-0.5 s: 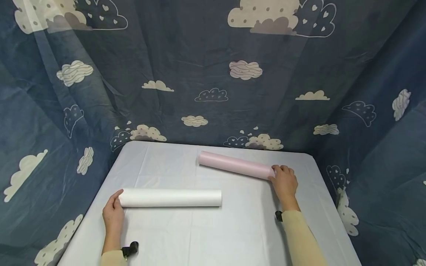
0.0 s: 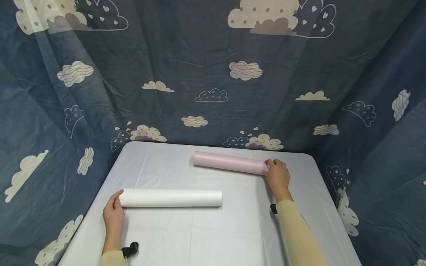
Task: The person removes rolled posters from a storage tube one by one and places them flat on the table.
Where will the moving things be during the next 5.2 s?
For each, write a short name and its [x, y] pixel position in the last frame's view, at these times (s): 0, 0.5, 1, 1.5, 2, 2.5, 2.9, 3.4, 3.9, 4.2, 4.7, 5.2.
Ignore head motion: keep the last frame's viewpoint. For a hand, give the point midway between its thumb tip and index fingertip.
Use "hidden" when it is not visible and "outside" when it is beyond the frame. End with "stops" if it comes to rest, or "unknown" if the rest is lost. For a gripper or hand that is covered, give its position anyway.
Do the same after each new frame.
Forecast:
pink storage tube: [235, 164] [233, 162] [225, 160] [221, 155] stops
racing poster with white back: [171, 198] [171, 198] [171, 198] [171, 198] [171, 198] [171, 198] [173, 198] [186, 197] [198, 197] [206, 196] [214, 196] [218, 197]
left hand: [126, 194] [126, 194] [126, 194] [126, 194] [127, 194] [127, 194] [129, 193] [143, 190] [155, 189] [162, 187] [172, 187] [176, 188]
right hand: [271, 167] [268, 166] [259, 161] [253, 156] [251, 154] [250, 154] [252, 153] [254, 154] [252, 167] [242, 183] [240, 194] [245, 198]

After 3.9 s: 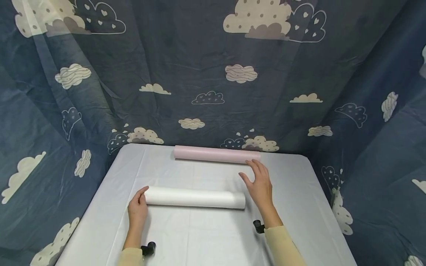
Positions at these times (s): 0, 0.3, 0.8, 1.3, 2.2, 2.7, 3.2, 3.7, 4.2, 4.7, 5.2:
racing poster with white back: [195, 198] [203, 197] [211, 197] [215, 198] [216, 198] [215, 198] [212, 202] [210, 208] [215, 208] stops
left hand: [152, 190] [160, 189] [169, 188] [174, 189] [209, 194] [210, 195] [211, 203] [212, 210] [216, 215] [219, 213] [219, 209]
right hand: [248, 167] [239, 183] [236, 195] [241, 199] [241, 199] [241, 196] [238, 190] [235, 192] [230, 199] [229, 197] [229, 194]

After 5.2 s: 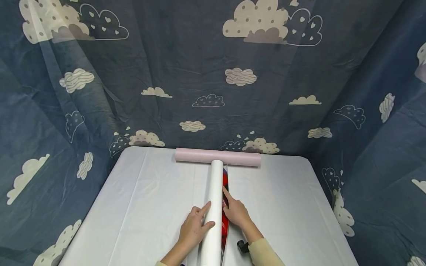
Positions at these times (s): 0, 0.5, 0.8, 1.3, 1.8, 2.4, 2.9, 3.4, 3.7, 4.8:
left hand: [219, 210] [233, 206] [243, 207] [239, 208] [232, 210] [222, 213] [222, 211] [218, 213] [216, 213] [207, 212]
right hand: [229, 195] [228, 193] [228, 193] [232, 196] [238, 198] [243, 199] [248, 199] [251, 199] [253, 199] [258, 200]

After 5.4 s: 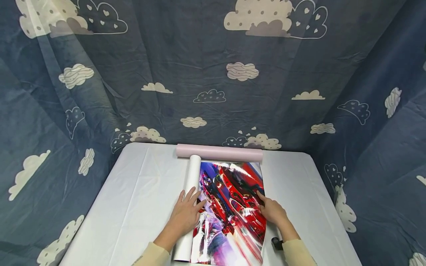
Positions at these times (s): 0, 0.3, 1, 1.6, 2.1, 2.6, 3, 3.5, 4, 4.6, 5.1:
racing poster with white back: [224, 207] [224, 207] [223, 206] [223, 206] [223, 206] [223, 206] [222, 206] [220, 206] [220, 206] [221, 200] [220, 194]
left hand: [209, 204] [207, 203] [199, 203] [191, 204] [188, 204] [181, 205] [173, 200] [162, 194] [162, 196] [155, 188] [147, 184]
right hand: [263, 197] [265, 197] [271, 198] [276, 198] [279, 198] [284, 199] [285, 200] [287, 201] [289, 200] [300, 196] [305, 197]

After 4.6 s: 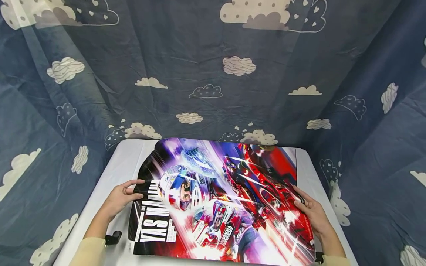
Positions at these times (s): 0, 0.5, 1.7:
left hand: [152, 186] [143, 182] [150, 190]
right hand: [298, 192] [302, 193] [286, 199]

